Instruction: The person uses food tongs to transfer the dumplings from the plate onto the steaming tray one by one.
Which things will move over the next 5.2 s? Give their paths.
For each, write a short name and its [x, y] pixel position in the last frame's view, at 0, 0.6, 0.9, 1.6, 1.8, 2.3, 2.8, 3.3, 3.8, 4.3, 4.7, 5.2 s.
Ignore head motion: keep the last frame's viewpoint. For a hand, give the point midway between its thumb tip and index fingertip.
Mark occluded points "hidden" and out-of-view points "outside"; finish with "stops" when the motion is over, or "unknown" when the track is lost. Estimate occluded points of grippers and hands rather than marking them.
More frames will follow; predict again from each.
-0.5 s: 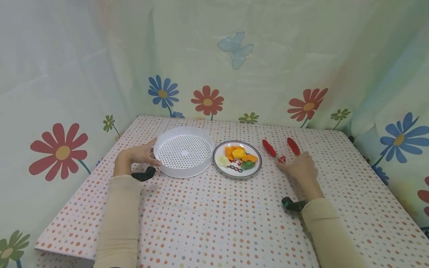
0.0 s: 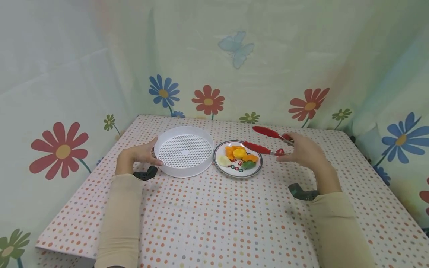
red-tipped food tongs: [282, 146] [260, 158] [256, 159] [253, 161] [253, 161] [254, 160] [254, 161] [255, 163] [254, 160] [242, 145] [213, 146] [197, 149]
white dumpling: [223, 160] [223, 160] [223, 160] [223, 160] [223, 160] [223, 160] [223, 160] [223, 160] [224, 158] [213, 140] [188, 143] [175, 148]
right hand: [290, 148] [267, 160] [265, 161] [263, 162] [263, 161] [263, 161] [263, 163] [263, 164] [262, 161] [251, 148] [220, 147] [204, 151]

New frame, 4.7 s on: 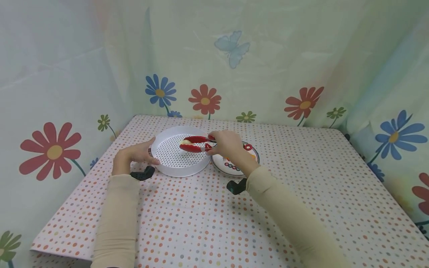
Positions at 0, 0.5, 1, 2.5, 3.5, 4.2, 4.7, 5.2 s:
red-tipped food tongs: [210, 144] [194, 148] [190, 150] [277, 150] [278, 155] [276, 156] [278, 156] [279, 152]
white dumpling: [186, 142] [173, 147] [169, 148] stops
orange dumpling: [253, 157] [253, 157] [253, 157] [253, 157] [253, 157] [253, 157] [246, 156] [246, 151]
right hand: [218, 146] [201, 150] [197, 151] [284, 150] [286, 157] [284, 157] [287, 157] [288, 152]

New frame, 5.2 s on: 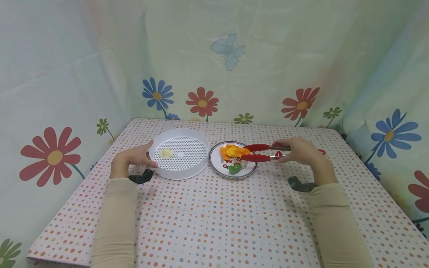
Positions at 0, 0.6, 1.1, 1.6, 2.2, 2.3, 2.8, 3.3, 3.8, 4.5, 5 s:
red-tipped food tongs: [276, 153] [256, 141] [219, 142] [203, 144] [201, 147] [201, 147] [206, 143] [232, 137] [256, 146] [270, 159] [266, 160]
orange dumpling: [243, 152] [223, 135] [189, 141] [179, 146] [177, 148] stops
right hand: [285, 152] [266, 141] [228, 144] [212, 146] [208, 148] [209, 148] [214, 144] [242, 138] [265, 146] [277, 160] [273, 161]

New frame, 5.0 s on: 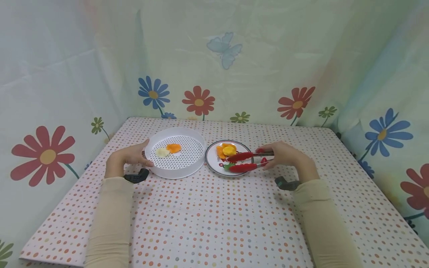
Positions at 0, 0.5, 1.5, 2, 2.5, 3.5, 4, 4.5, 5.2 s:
red-tipped food tongs: [261, 159] [262, 160] [263, 153] [261, 151] [265, 153] [262, 149] [244, 139] [219, 137] [208, 140]
green dumpling: [229, 167] [229, 164] [229, 159] [227, 155] [230, 156] [226, 150] [210, 138] [189, 139] [182, 145]
right hand: [269, 160] [271, 161] [269, 155] [270, 152] [273, 153] [271, 150] [253, 139] [227, 139] [215, 142]

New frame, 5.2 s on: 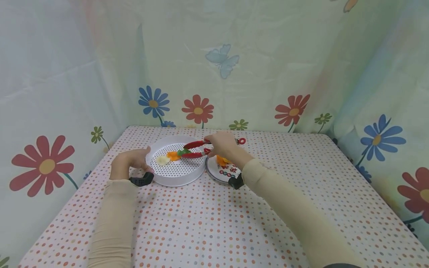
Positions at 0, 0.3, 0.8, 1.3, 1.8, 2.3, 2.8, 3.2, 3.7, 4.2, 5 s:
red-tipped food tongs: [208, 147] [207, 148] [208, 149] [217, 146] [255, 149] [261, 156] [260, 158] [260, 159] [258, 160] [258, 158] [226, 148]
yellow dumpling: [230, 157] [230, 157] [230, 157] [230, 157] [230, 157] [230, 157] [230, 157] [230, 161] [229, 161] [229, 157] [197, 149]
right hand: [215, 149] [215, 149] [214, 150] [224, 148] [263, 150] [270, 157] [269, 159] [269, 159] [266, 160] [267, 158] [234, 150]

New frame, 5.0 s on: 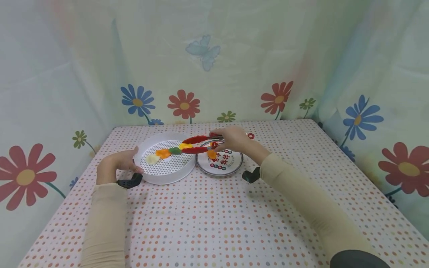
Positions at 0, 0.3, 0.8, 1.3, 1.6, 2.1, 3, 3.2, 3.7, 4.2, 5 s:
red-tipped food tongs: [214, 142] [202, 145] [190, 148] [190, 149] [189, 149] [189, 150] [195, 144] [204, 140] [238, 139] [239, 149] [236, 152]
yellow dumpling: [185, 146] [174, 151] [166, 156] [165, 158] stops
right hand: [222, 143] [208, 146] [197, 150] [196, 151] [195, 151] [195, 150] [202, 145] [211, 140] [245, 139] [247, 149] [245, 152]

